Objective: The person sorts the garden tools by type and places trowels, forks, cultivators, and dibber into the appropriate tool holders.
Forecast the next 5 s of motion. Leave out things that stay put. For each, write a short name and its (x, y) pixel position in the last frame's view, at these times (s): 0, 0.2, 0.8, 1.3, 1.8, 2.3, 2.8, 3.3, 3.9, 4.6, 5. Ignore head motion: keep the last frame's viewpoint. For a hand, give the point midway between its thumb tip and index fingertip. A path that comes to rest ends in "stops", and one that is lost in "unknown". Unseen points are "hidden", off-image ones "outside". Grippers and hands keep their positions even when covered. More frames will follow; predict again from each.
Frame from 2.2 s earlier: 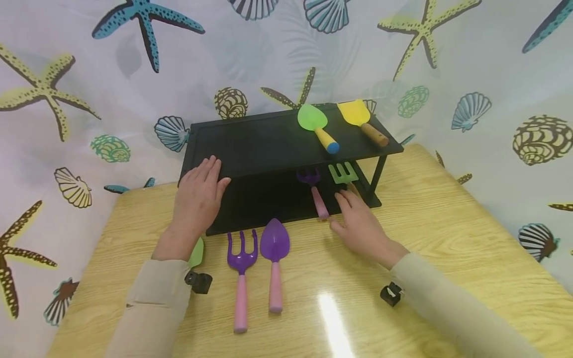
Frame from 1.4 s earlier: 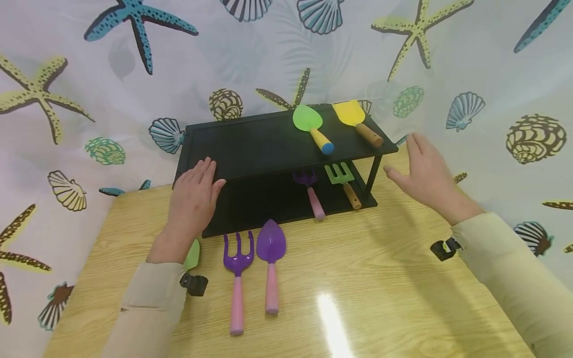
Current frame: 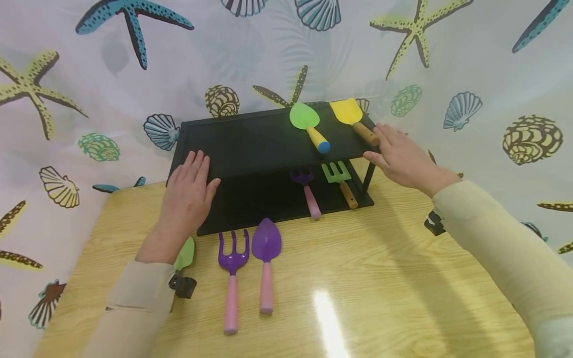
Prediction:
purple trowel with pink handle: (267, 259) (267, 259) (267, 259) (267, 259) (267, 259) (270, 252) (269, 252) (271, 246) (271, 234) (273, 212) (268, 190)
left hand: (219, 171) (221, 173) (257, 212) (282, 247) (287, 265) (280, 270) (274, 269) (273, 265) (272, 255) (270, 237) (268, 214)

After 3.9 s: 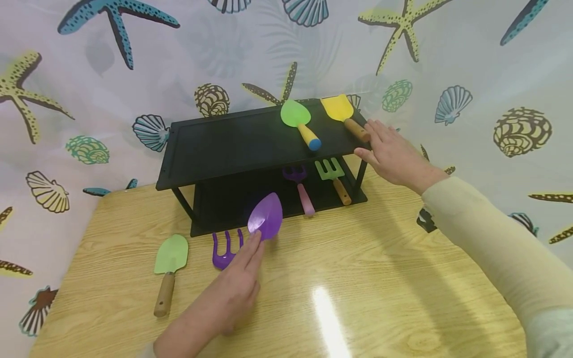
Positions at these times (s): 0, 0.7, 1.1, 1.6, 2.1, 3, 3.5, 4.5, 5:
purple trowel with pink handle: (260, 234) (260, 211) (255, 188) (241, 158) (238, 139) (243, 135) (244, 132) (242, 136) (242, 136)
left hand: (264, 255) (260, 236) (257, 214) (247, 180) (246, 157) (254, 151) (258, 146) (252, 136) (248, 157)

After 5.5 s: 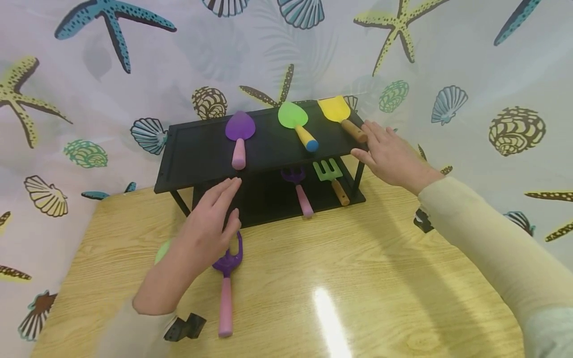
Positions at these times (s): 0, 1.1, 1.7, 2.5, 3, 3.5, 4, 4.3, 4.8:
purple three-pronged fork with pink handle: (227, 275) (227, 275) (227, 275) (227, 270) (226, 267) (227, 250) (230, 225) (235, 215) (239, 206)
left hand: (242, 195) (240, 254) (242, 282) (240, 286) (235, 284) (233, 265) (238, 242) (243, 231) (247, 221)

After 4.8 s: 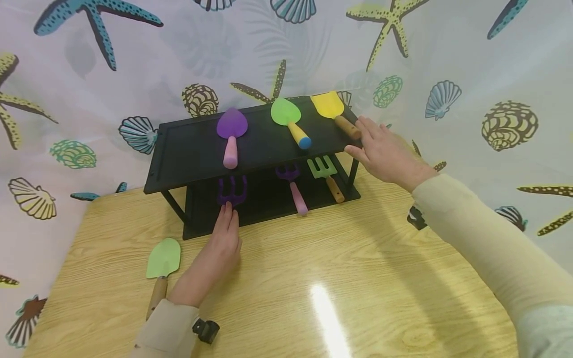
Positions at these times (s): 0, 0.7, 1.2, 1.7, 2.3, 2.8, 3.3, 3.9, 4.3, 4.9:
purple three-pronged fork with pink handle: (231, 206) (234, 197) (240, 196) stops
left hand: (240, 220) (246, 207) (253, 205) (256, 202) (260, 202) (251, 214) (234, 234) (212, 255) (195, 267) (184, 276)

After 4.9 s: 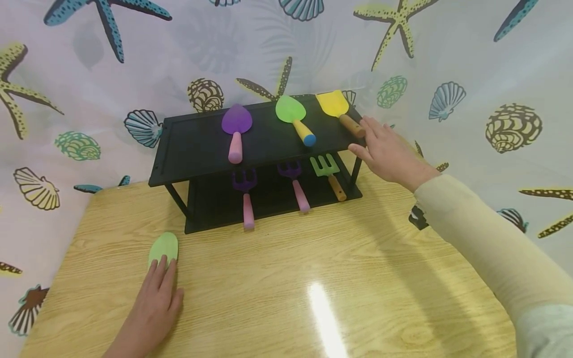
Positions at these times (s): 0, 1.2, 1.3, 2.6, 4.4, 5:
light green trowel with wooden handle: (162, 261) (160, 262) (159, 260) (129, 216) (179, 143) (177, 141)
left hand: (186, 269) (175, 270) (174, 268) (147, 227) (186, 165) (191, 154)

